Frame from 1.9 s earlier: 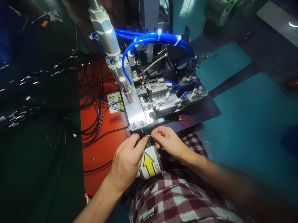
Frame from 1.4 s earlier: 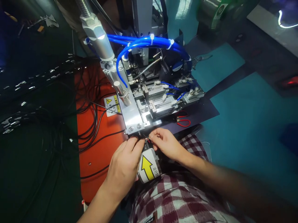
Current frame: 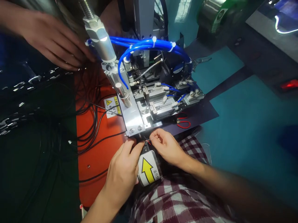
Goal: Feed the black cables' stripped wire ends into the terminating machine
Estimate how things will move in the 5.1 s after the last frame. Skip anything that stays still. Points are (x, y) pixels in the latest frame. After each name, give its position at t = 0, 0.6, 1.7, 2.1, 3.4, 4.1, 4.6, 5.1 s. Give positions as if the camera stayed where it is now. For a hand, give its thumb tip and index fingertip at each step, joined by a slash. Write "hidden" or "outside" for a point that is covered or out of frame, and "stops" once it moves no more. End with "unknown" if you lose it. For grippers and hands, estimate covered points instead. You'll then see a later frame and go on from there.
black cable with stripped wire ends: (90, 178) (93, 175) (92, 177) (89, 179) (87, 174) (84, 172) stops
left hand: (135, 153)/(144, 144) (138, 152)/(144, 143) (138, 154)/(143, 143) (151, 154)/(149, 155) (153, 159)/(149, 170) (149, 154)/(147, 163) (149, 154)/(147, 163) (147, 152)/(147, 160)
right hand: (150, 137)/(151, 142) (153, 135)/(152, 141) (150, 137)/(153, 142) (151, 147)/(153, 154) (153, 157)/(157, 166) (150, 160)/(151, 161) (150, 157)/(152, 160) (150, 157)/(149, 156)

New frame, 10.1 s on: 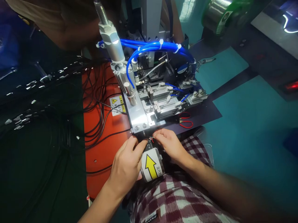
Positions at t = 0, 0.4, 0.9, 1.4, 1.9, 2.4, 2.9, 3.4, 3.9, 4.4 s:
left hand: (140, 149)/(146, 141) (141, 148)/(147, 141) (140, 148)/(146, 141) (139, 148)/(147, 141) (138, 148)/(147, 141) (141, 148)/(146, 142) (142, 148)/(150, 140) (144, 148)/(151, 138) (142, 148)/(150, 139) (135, 165)/(137, 146)

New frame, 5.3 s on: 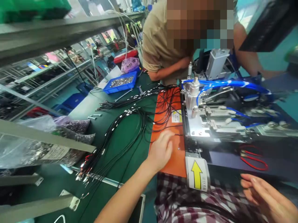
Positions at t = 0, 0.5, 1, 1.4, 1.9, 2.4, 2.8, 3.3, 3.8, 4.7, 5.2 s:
black cable with stripped wire ends: (156, 139) (162, 150) (163, 153) (166, 147) (164, 149) (165, 150) (166, 147) stops
left hand: (166, 142)/(170, 135) (159, 150)/(163, 143) (200, 166)/(205, 158) (209, 157)/(208, 150) (207, 157)/(203, 158) (206, 158)/(203, 159) (205, 152)/(204, 154) (207, 155)/(203, 155) (204, 154)/(199, 157) (214, 167)/(208, 169) (206, 158)/(201, 163)
right hand: (252, 180)/(245, 178) (183, 185)/(175, 176) (205, 161)/(205, 162) (219, 151)/(215, 158) (212, 152)/(212, 157) (206, 155)/(205, 159) (205, 155)/(206, 161) (206, 153)/(208, 160) (206, 155)/(206, 158) (210, 158)/(214, 167) (205, 155)/(207, 160)

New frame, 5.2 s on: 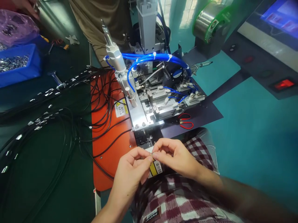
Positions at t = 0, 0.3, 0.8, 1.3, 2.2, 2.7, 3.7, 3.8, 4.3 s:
right hand: (150, 155)/(154, 156) (150, 152)/(152, 155) (150, 153)/(152, 155) (151, 152)/(154, 155) (153, 152)/(156, 157) (153, 150)/(155, 157) (151, 157)/(152, 163) (150, 157)/(151, 162) (152, 152)/(153, 156)

